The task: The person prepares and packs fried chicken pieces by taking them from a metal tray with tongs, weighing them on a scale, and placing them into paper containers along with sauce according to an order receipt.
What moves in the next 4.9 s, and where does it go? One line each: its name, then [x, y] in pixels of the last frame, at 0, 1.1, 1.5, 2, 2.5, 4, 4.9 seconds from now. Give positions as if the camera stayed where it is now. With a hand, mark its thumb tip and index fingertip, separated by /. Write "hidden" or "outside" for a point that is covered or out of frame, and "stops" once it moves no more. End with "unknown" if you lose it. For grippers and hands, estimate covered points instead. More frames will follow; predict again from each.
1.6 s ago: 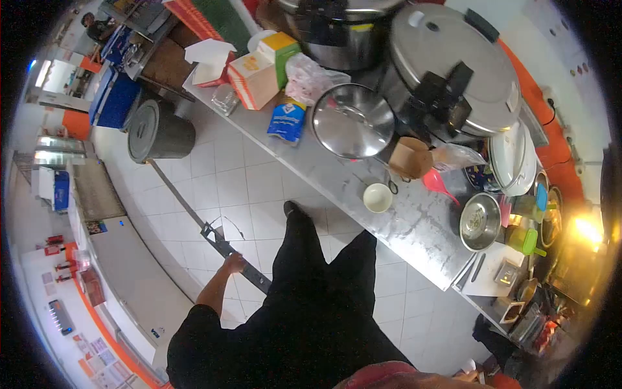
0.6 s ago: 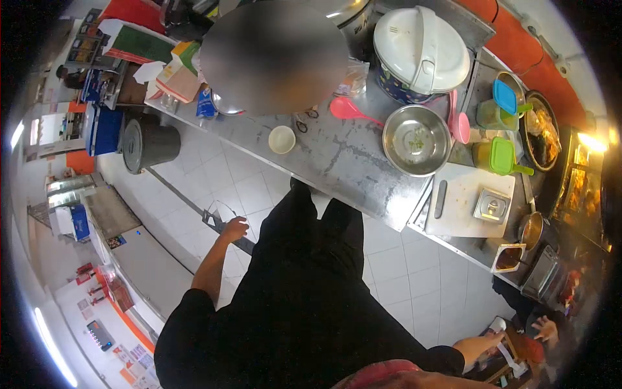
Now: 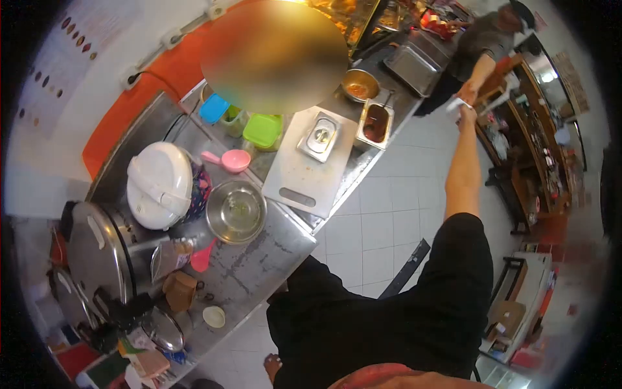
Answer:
blue and yellow glove packet: [175, 356] [175, 356] [175, 356] [175, 356] [175, 356] [171, 377] [164, 373]
left hand: [274, 352]/[273, 353] [315, 365]/[309, 365] [319, 366]/[322, 365] outside [169, 376]/[171, 376] [159, 374]/[165, 369] [157, 380]/[166, 370]
right hand: [459, 102]/[461, 103] [246, 324]/[236, 317] [182, 378]/[177, 372] [146, 384]/[140, 381] [176, 369]/[174, 364] [174, 382]/[172, 381] [155, 379]/[157, 376]

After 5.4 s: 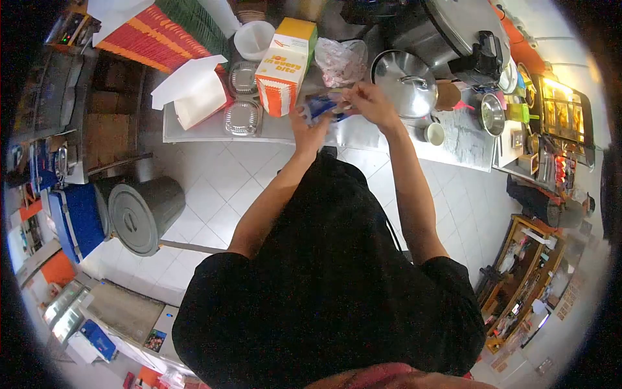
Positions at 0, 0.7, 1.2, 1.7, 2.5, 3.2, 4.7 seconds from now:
left hand: [327, 115]/[306, 104] [319, 114]/[294, 107] [308, 118]/[301, 111] [470, 219]/[468, 203] [525, 220]/[524, 218] [545, 224]/[546, 224] [552, 177]/[553, 172]
right hand: [343, 95]/[345, 100] [442, 109]/[435, 114] [476, 182]/[466, 176] [494, 236]/[488, 230] [518, 241]/[512, 240] [541, 233]/[541, 231] [557, 166]/[555, 162]

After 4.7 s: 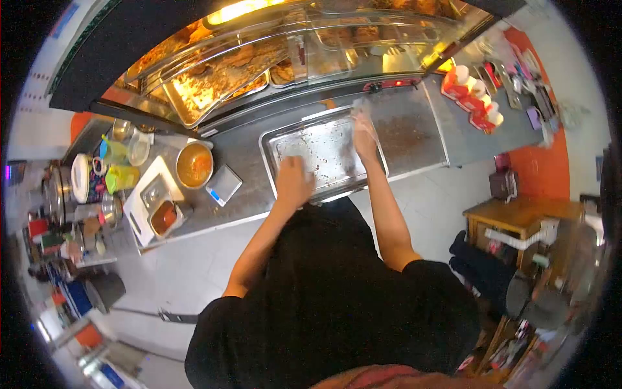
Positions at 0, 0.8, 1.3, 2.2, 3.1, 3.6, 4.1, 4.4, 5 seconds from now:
empty metal tray: [324, 156] [324, 156] [324, 156] [324, 156] [324, 156] [324, 156] [336, 146] [327, 161] [153, 317]
left hand: [309, 176]/[300, 164] [278, 206]/[273, 202] [274, 199]/[271, 196] [285, 187]/[282, 185] [385, 157]/[388, 148] [384, 154]/[389, 148] [294, 162]/[281, 167] [279, 195]/[279, 195] [153, 358]/[149, 340]
right hand: [354, 118]/[349, 114] [284, 117]/[285, 111] [194, 101]/[194, 92] [251, 87]/[245, 91] [407, 115]/[389, 95] [408, 98]/[389, 84] [386, 139]/[392, 136] [391, 151]/[392, 140] [169, 268]/[167, 251]

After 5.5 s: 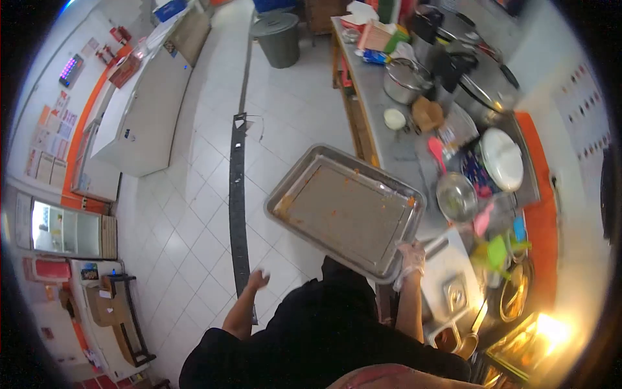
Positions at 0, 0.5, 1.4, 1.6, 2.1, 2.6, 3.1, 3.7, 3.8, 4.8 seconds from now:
empty metal tray: [345, 212] [295, 64] outside outside outside hidden hidden hidden hidden hidden
small rectangular steel lid: [455, 293] [455, 293] [455, 293] [455, 293] [455, 293] [455, 293] [455, 293] [455, 293] [468, 297] [457, 344]
left hand: [268, 276]/[262, 273] [273, 217]/[272, 226] [249, 57]/[249, 63] [255, 53]/[257, 57] [286, 47]/[291, 48] [290, 64]/[295, 69] [327, 121]/[330, 123] [437, 265]/[434, 265] [463, 300]/[464, 298] [456, 350]/[471, 340]
right hand: [399, 244]/[403, 239] [323, 73]/[330, 77] outside outside [254, 21]/[254, 24] [243, 69]/[242, 71] [244, 153]/[243, 151] [450, 316]/[448, 320] [471, 340]/[468, 343] [448, 369]/[448, 364]

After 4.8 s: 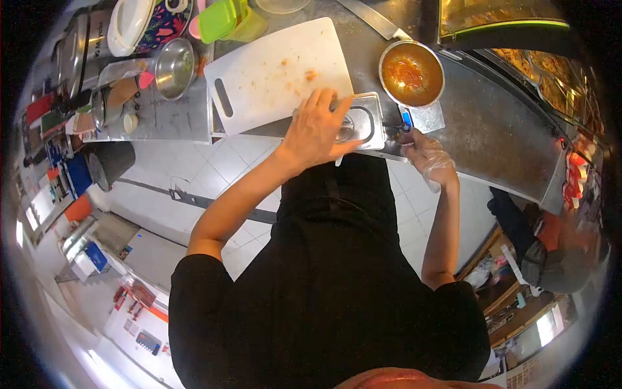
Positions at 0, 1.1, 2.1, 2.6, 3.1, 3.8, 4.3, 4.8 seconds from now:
small rectangular steel lid: [356, 122] [127, 119] [130, 115] stops
rectangular steel sauce container: [358, 133] [137, 121] [141, 111] stops
white cutting board: [278, 76] [278, 76] [278, 76] [293, 86] [325, 95] [434, 141] stops
small digital scale: [424, 117] [424, 117] [424, 117] [424, 117] [429, 104] [461, 87] stops
left hand: [351, 141]/[349, 104] [136, 117]/[121, 116] [190, 107]/[184, 105] [236, 97]/[224, 93] [266, 95]/[249, 87] [430, 121]/[422, 108] [553, 73]/[543, 65] unknown
right hand: [407, 149]/[404, 137] [385, 124]/[383, 125] [373, 55]/[370, 55] [355, 99]/[364, 91] [424, 127]/[444, 90] [582, 135]/[580, 136] [567, 119]/[568, 113] [542, 149]/[538, 142]

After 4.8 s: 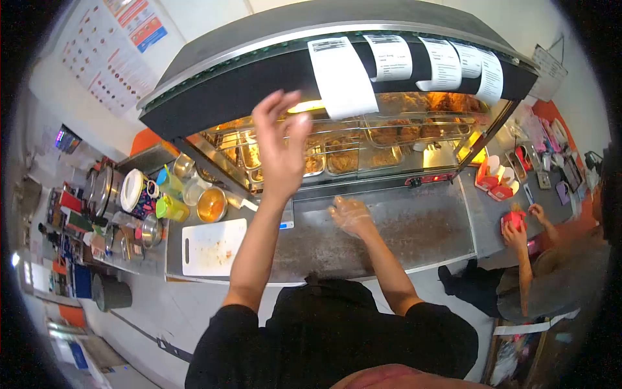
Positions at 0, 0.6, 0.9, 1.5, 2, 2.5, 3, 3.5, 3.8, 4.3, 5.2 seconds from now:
long white order receipt: [342, 77] [332, 71] [327, 76] [327, 70] [330, 69] [333, 73] [332, 80] [332, 80] [333, 79] [335, 67] [335, 67]
left hand: [304, 122]/[279, 100] [335, 116]/[310, 88] [323, 111]/[307, 88] [322, 110]/[305, 88] [327, 107]/[309, 84] [332, 115]/[314, 89] [316, 116]/[296, 89] [316, 116]/[293, 89] [317, 115]/[296, 87] [315, 107]/[301, 86] [425, 109]/[421, 103]
right hand: [332, 209]/[340, 207] [394, 257]/[396, 259] [414, 262]/[419, 266] [424, 261]/[430, 267] [418, 229]/[422, 234] [393, 271]/[395, 280] [392, 274]/[391, 277] [392, 270]/[392, 278] stops

